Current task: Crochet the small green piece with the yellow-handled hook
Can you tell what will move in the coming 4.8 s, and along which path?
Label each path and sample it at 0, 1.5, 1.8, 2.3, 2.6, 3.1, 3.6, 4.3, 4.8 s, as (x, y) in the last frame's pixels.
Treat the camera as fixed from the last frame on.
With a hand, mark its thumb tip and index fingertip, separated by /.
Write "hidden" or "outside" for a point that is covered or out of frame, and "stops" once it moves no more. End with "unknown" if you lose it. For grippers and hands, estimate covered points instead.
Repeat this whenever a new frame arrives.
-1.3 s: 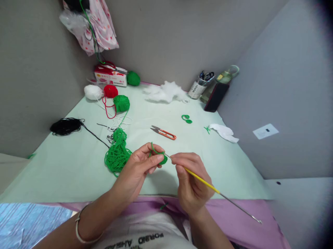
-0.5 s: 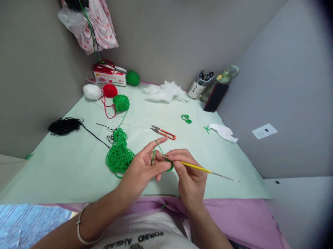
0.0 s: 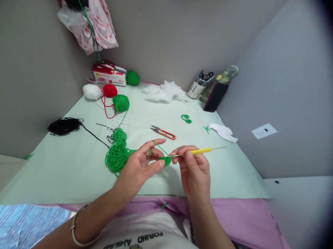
yellow-handled crochet hook: (199, 151) (200, 153) (209, 165) (207, 189) (192, 206) (181, 208) (194, 181) (206, 167) (196, 170)
small green crochet piece: (166, 161) (164, 162) (161, 160) (158, 159) (158, 159) (159, 157) (160, 158) (157, 157) (161, 158)
left hand: (167, 159)/(166, 142) (164, 160)/(166, 147) (161, 161)/(162, 146) (158, 159)/(161, 158) (158, 161)/(161, 160) (161, 156)/(157, 140) (165, 159)/(162, 142) (158, 156)/(158, 138) (170, 157)/(166, 139)
right hand: (187, 150)/(179, 155) (185, 152)/(177, 159) (183, 160)/(173, 161) (174, 170)/(165, 168) (168, 172)/(161, 169) (165, 172)/(156, 168) (168, 164)/(160, 161) (183, 162)/(175, 164) (172, 161)/(167, 159)

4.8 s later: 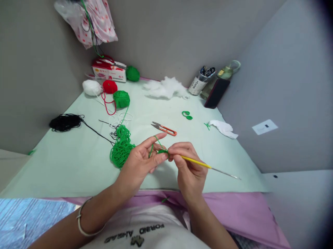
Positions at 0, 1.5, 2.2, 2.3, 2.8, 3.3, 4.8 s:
yellow-handled crochet hook: (199, 163) (205, 154) (207, 156) (208, 156) (210, 158) (212, 162) (204, 159)
left hand: (173, 152)/(168, 134) (165, 149)/(164, 138) (165, 152)/(165, 141) (165, 151)/(166, 141) (165, 153)/(166, 143) (161, 155)/(163, 135) (168, 156)/(159, 127)
right hand: (175, 155)/(170, 153) (186, 148)/(178, 149) (184, 152)/(177, 154) (185, 153)/(176, 154) (186, 154)/(179, 155) (184, 156)/(176, 159) (180, 149)/(176, 149)

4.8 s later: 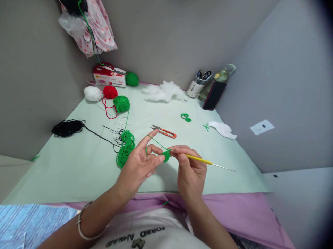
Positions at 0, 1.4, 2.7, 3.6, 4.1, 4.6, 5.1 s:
yellow-handled crochet hook: (201, 160) (212, 168) (199, 150) (200, 159) (199, 158) (209, 158) (204, 151)
left hand: (167, 159)/(158, 130) (163, 156)/(159, 135) (166, 153)/(168, 141) (170, 154)/(168, 137) (169, 152)/(167, 136) (165, 155)/(166, 142) (166, 152)/(164, 136)
right hand: (178, 151)/(174, 151) (183, 160)/(175, 160) (181, 148)/(174, 150) (175, 154)/(168, 155) (178, 152)/(171, 153) (183, 155)/(174, 155) (185, 150)/(175, 153)

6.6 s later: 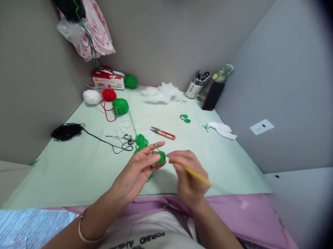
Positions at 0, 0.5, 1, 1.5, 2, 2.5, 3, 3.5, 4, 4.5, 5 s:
yellow-handled crochet hook: (200, 178) (181, 189) (197, 155) (195, 149) (196, 147) (202, 178) (199, 159) (196, 153) (194, 154) (197, 147) (212, 159)
small green crochet piece: (161, 158) (162, 162) (165, 159) (165, 163) (164, 158) (159, 157) (165, 160) (165, 160) (165, 162) (162, 161) (158, 156)
left hand: (164, 154)/(165, 144) (167, 154)/(167, 144) (165, 156)/(166, 143) (168, 159)/(170, 143) (167, 157)/(167, 144) (164, 158)/(165, 144) (170, 159)/(168, 141) (165, 156)/(166, 142) (166, 159)/(168, 144) (163, 157)/(165, 146) (161, 153)/(161, 140)
right hand: (176, 161)/(167, 159) (168, 164)/(160, 160) (178, 153)/(171, 154) (183, 149)/(177, 154) (186, 146)/(179, 152) (174, 165)/(164, 163) (176, 155)/(168, 156) (177, 150)/(171, 153) (175, 153)/(168, 154) (183, 148)/(175, 156) (184, 154)/(175, 156)

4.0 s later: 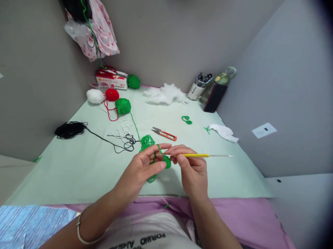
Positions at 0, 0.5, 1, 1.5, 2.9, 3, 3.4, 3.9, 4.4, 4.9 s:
yellow-handled crochet hook: (197, 156) (200, 149) (214, 161) (201, 149) (189, 192) (212, 171) (200, 152) (202, 156) (200, 156) (199, 183)
small green crochet piece: (167, 163) (164, 161) (160, 156) (164, 162) (164, 166) (162, 160) (167, 160) (167, 161) (166, 162) (162, 159)
left hand: (168, 160)/(171, 145) (165, 158)/(167, 147) (163, 154)/(164, 141) (165, 158)/(165, 142) (168, 159)/(169, 146) (167, 156)/(169, 147) (166, 159)/(169, 147) (170, 159)/(168, 139) (168, 160)/(168, 144) (167, 159)/(165, 142)
right hand: (178, 154)/(170, 155) (185, 150)/(177, 157) (186, 156)/(177, 157) (187, 150)/(177, 156) (172, 167)/(165, 163) (184, 162)/(177, 159) (186, 152)/(178, 155) (186, 153)/(177, 156) (182, 154)/(174, 157) (173, 166)/(164, 163)

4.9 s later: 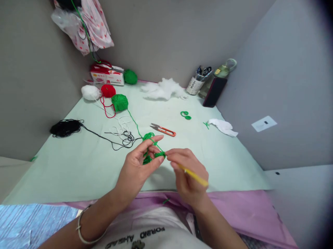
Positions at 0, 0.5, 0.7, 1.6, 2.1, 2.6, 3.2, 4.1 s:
yellow-handled crochet hook: (198, 178) (195, 151) (197, 146) (190, 177) (194, 151) (234, 140) (204, 132) (180, 125)
small green crochet piece: (160, 155) (166, 158) (164, 158) (160, 153) (165, 155) (224, 156) (288, 144) (185, 137)
loose tangle of green yarn: (148, 145) (148, 145) (148, 145) (148, 145) (148, 145) (151, 150) (155, 144) (121, 137)
left hand: (165, 155)/(162, 138) (169, 156)/(169, 142) (165, 155)/(166, 142) (168, 153)/(165, 137) (169, 155)/(170, 145) (140, 156)/(150, 142) (146, 143)/(148, 144) (123, 123)/(123, 122)
right hand: (171, 161)/(162, 159) (178, 149)/(170, 150) (185, 147)/(175, 152) (169, 158)/(161, 154) (173, 148)/(168, 148) (233, 140)/(226, 142) (263, 137)/(280, 133) (122, 138)/(131, 140)

